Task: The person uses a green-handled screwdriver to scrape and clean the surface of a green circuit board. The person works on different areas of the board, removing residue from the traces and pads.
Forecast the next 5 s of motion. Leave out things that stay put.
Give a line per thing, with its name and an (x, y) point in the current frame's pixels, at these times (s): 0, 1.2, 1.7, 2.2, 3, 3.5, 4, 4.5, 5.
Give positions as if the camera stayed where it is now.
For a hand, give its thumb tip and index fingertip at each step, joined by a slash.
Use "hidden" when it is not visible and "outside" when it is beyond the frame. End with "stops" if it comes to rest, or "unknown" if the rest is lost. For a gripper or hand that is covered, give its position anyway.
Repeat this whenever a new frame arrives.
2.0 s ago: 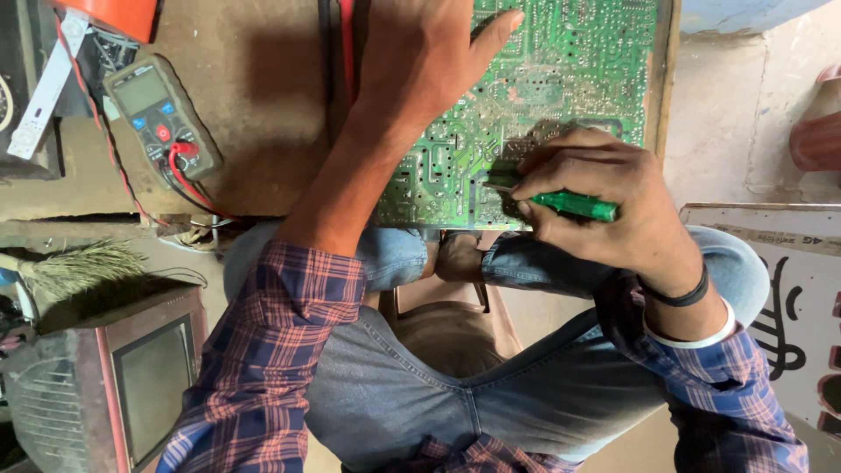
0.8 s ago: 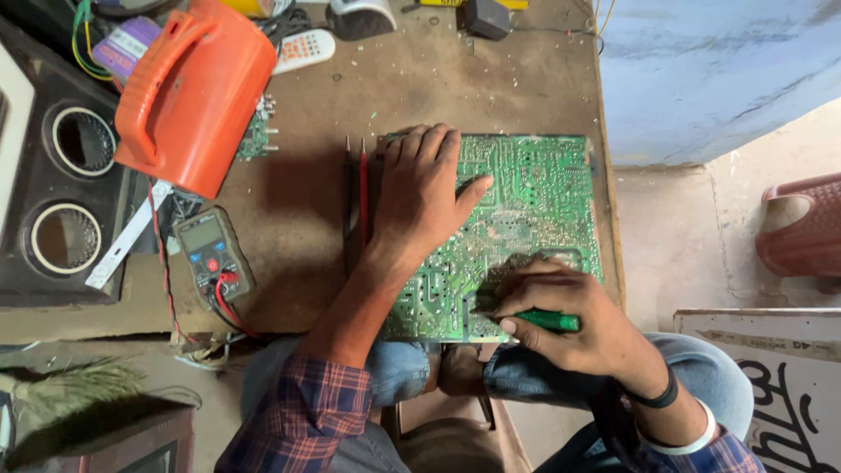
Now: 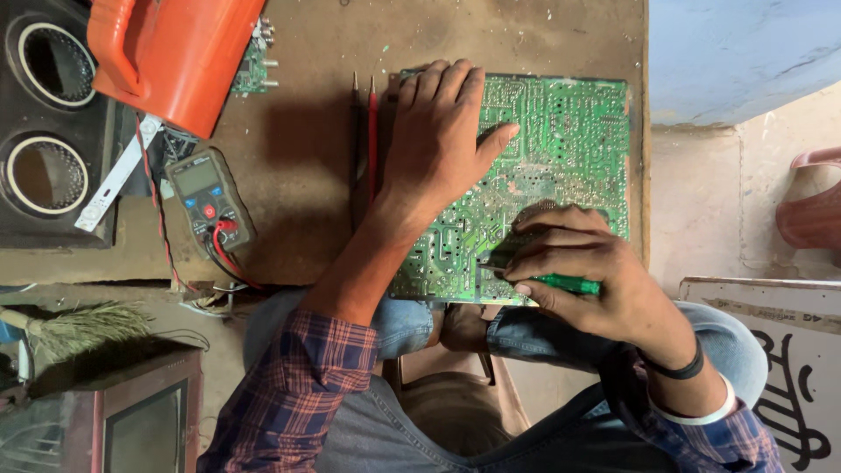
green-handled screwdriver: (547, 280) (499, 246) (502, 245) (504, 250) (479, 249) (481, 242) (469, 234) (472, 238) (481, 244)
left hand: (512, 129)/(475, 72) (499, 127)/(457, 72) (497, 124)/(463, 71) unknown
right hand: (526, 291)/(518, 273) (474, 255)/(469, 237) (473, 247)/(472, 230) (474, 254)/(471, 237) (458, 265)/(451, 251) (463, 255)/(456, 236) (450, 253)/(447, 237) (452, 255)/(447, 237) (465, 261)/(458, 245)

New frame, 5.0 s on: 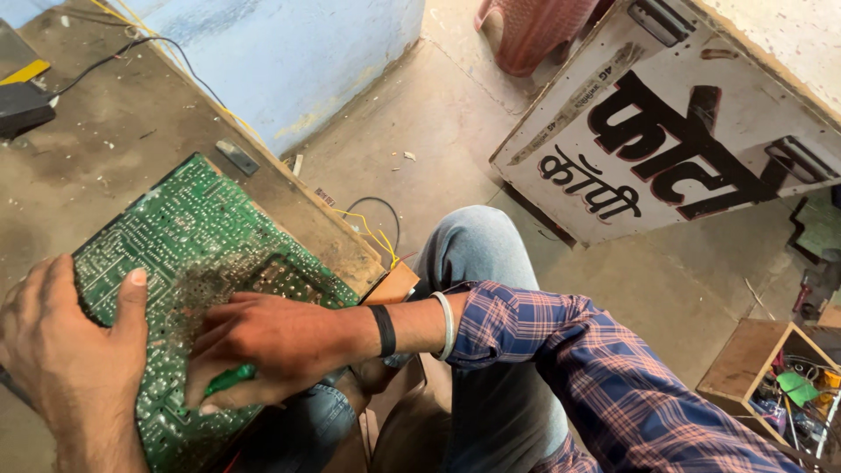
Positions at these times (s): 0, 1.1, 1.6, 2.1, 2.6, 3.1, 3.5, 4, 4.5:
left hand: (136, 294)/(67, 285) (151, 280)/(66, 272) (149, 282)/(69, 272) (151, 282)/(70, 272) (152, 278)/(71, 265) (151, 276)/(74, 266) (151, 276)/(73, 266) (149, 278)/(75, 276) (131, 271)/(53, 269)

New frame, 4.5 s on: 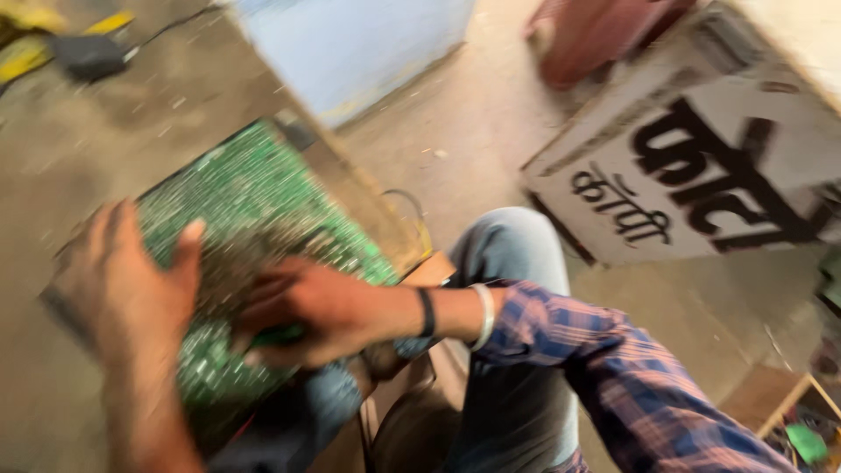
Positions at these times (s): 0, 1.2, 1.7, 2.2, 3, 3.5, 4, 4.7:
green-handled screwdriver: (269, 338) (248, 318) (242, 295) (186, 337) (264, 242) (283, 219) (313, 204) (291, 213)
right hand: (261, 361)/(244, 350) (240, 335)/(220, 323) (234, 305)/(219, 311) (166, 353)/(166, 346) (251, 261)/(262, 242) (287, 198)/(288, 214) (314, 184)/(313, 197) (287, 189)/(300, 203)

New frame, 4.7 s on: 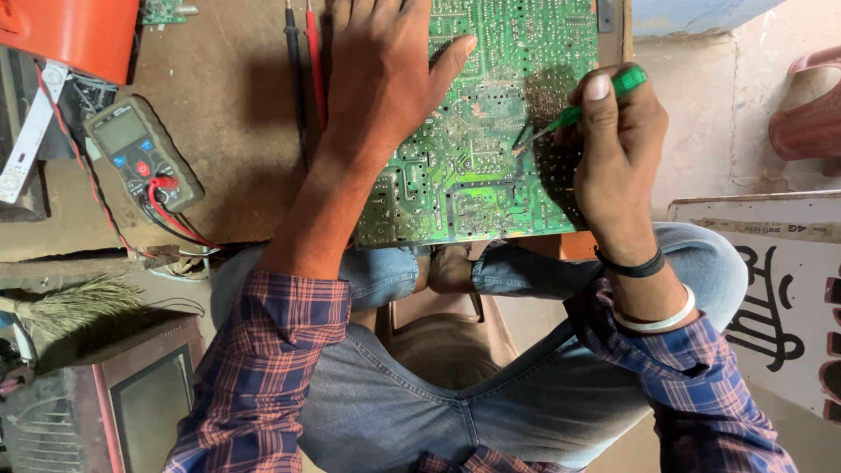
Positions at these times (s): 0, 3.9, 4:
green-handled screwdriver: (583, 108) (566, 95) (568, 94)
right hand: (617, 79)/(594, 104) (594, 79)/(564, 91) (595, 78)/(566, 93)

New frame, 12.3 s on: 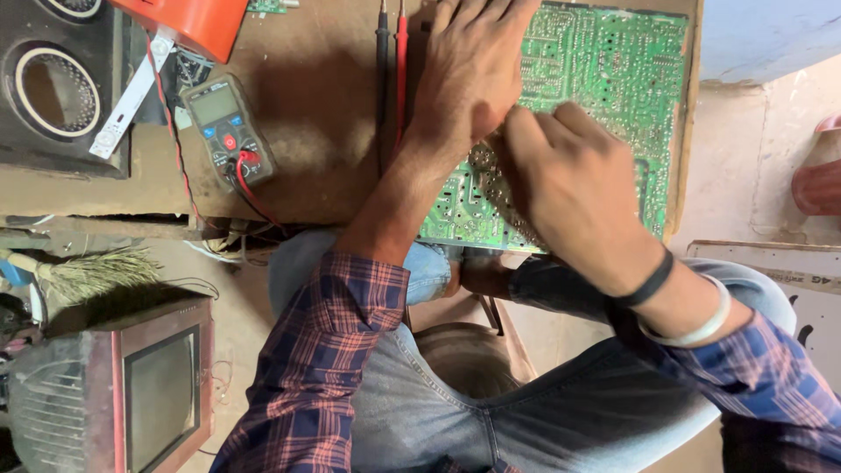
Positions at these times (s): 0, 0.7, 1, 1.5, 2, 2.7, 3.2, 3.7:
green-handled screwdriver: hidden (619, 105) (618, 104) (617, 107) (641, 120) (642, 126) (647, 130) (648, 129)
left hand: (517, 43)/outside (533, 31)/outside (537, 30)/outside (544, 31)/outside (548, 32)/outside (553, 27)/outside stops
right hand: (490, 143)/(523, 150) (623, 98)/(632, 90) (607, 96)/(621, 94) (609, 102)/(593, 96) (625, 121)/(597, 122) (623, 127)/(604, 133) (631, 135)/(609, 140) (630, 135)/(606, 139)

